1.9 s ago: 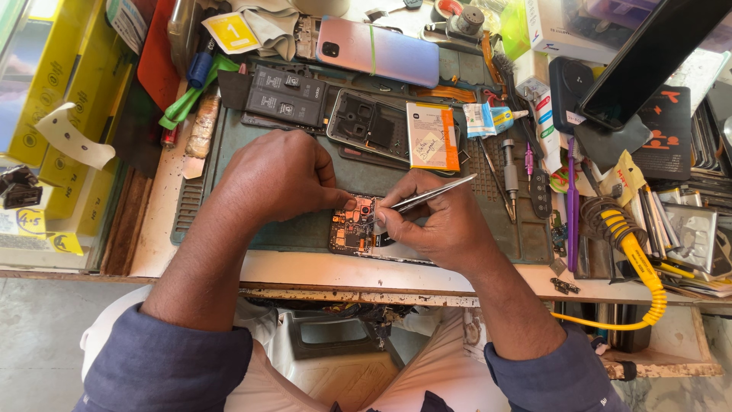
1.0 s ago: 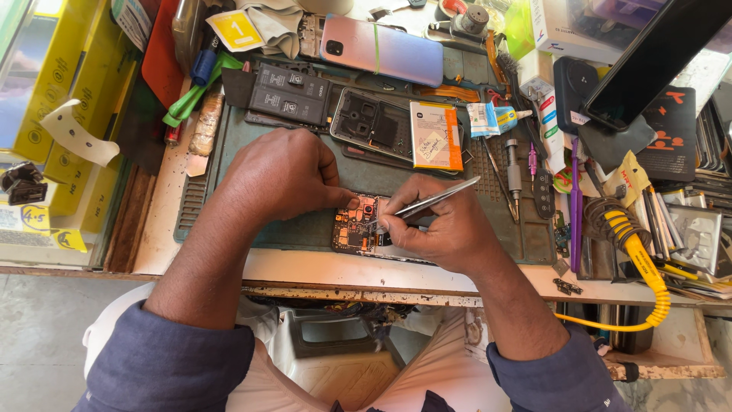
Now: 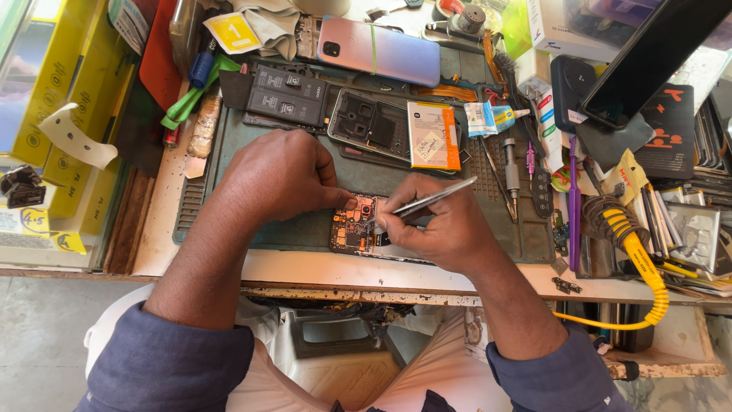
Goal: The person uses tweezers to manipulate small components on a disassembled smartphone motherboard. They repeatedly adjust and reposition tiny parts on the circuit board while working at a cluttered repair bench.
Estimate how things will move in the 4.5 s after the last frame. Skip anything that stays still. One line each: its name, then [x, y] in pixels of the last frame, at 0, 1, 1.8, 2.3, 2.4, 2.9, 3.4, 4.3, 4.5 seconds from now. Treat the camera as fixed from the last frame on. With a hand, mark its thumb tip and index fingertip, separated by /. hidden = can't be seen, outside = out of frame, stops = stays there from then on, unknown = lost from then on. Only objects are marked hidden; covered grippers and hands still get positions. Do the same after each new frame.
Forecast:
metal tweezers: [424, 201] [426, 211] [431, 227] [429, 227] [430, 226] [428, 222] [429, 218] stops
right hand: [384, 219]/[391, 212] [384, 229]/[393, 222] [384, 238]/[399, 232] [383, 243]/[396, 235] [383, 239]/[396, 233] [382, 232]/[397, 226] [382, 228]/[396, 221] stops

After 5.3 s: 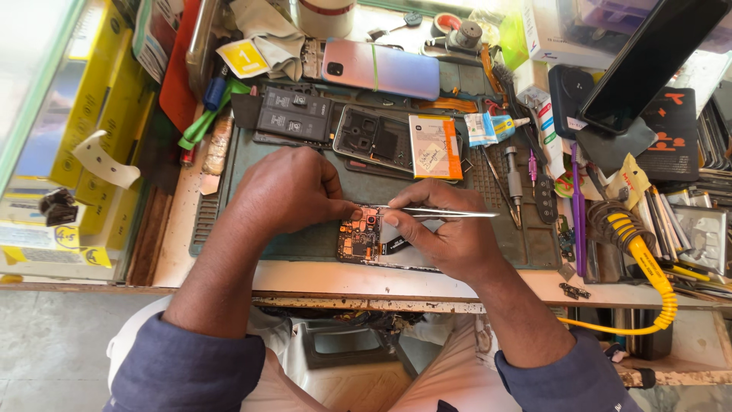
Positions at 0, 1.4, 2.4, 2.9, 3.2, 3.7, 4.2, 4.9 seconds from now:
metal tweezers: [437, 212] [425, 236] [416, 244] [414, 245] [416, 249] stops
right hand: [389, 218]/[398, 209] [395, 235]/[386, 223] [383, 256]/[380, 242] [382, 254]/[380, 242] [382, 259]/[380, 246] [384, 266]/[382, 252] [391, 263]/[389, 253] [383, 264]/[384, 253]

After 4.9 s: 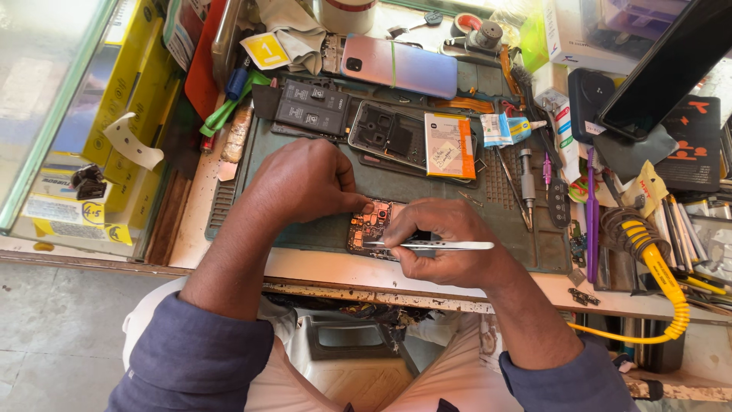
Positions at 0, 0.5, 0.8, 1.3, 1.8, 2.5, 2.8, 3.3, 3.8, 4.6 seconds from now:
metal tweezers: [431, 245] [434, 243] [434, 244] [434, 247] [431, 249] [438, 245] [437, 245] [433, 246] [430, 247] [423, 261]
left hand: [361, 210]/[341, 197] [360, 207]/[343, 198] [361, 209]/[343, 199] [360, 207]/[343, 199] [361, 208]/[342, 198] [360, 206]/[342, 196] [361, 208]/[342, 197] [361, 208]/[343, 196] [360, 208]/[342, 197] [347, 224]/[342, 203]
right hand: [396, 253]/[397, 243] [399, 254]/[399, 241] [398, 255]/[399, 242] [396, 257]/[399, 243] [395, 257]/[395, 244] [400, 253]/[401, 242] [400, 253]/[401, 242] [396, 257]/[395, 243] [392, 256]/[392, 243] [376, 260]/[383, 251]

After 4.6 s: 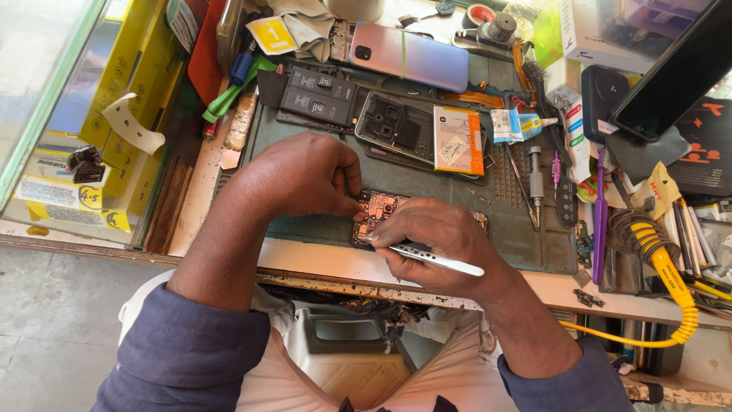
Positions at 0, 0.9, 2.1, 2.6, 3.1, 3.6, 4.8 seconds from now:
metal tweezers: [427, 256] [522, 166] [552, 153] [537, 205] [496, 214] [468, 211] [437, 212]
white and orange phone battery: [457, 141] [457, 141] [486, 120] [464, 210] [443, 223] [440, 226] [429, 227]
left hand: [349, 216]/[345, 194] [357, 212]/[348, 191] [360, 210]/[350, 192] [371, 214]/[347, 189] [369, 211]/[346, 187] stops
right hand: [379, 254]/[386, 244] [486, 135]/[496, 124] [492, 152]/[528, 130] [502, 251]/[510, 221] [481, 263]/[469, 217] [440, 252]/[439, 210] [409, 234]/[417, 214]

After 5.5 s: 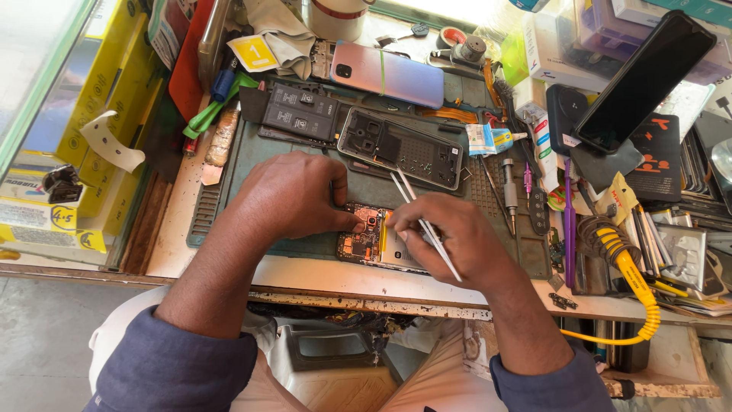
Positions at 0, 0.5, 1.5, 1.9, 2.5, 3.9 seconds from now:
metal tweezers: [426, 224] [462, 203] [447, 211] [444, 214] [441, 219] [441, 220]
left hand: [350, 226]/[331, 203] [348, 229]/[329, 206] [365, 212]/[367, 202] stops
right hand: [408, 236]/[404, 227] [438, 201]/[418, 171] [407, 210]/[407, 205] [402, 214]/[406, 207] [397, 215]/[406, 208] [401, 215]/[410, 211]

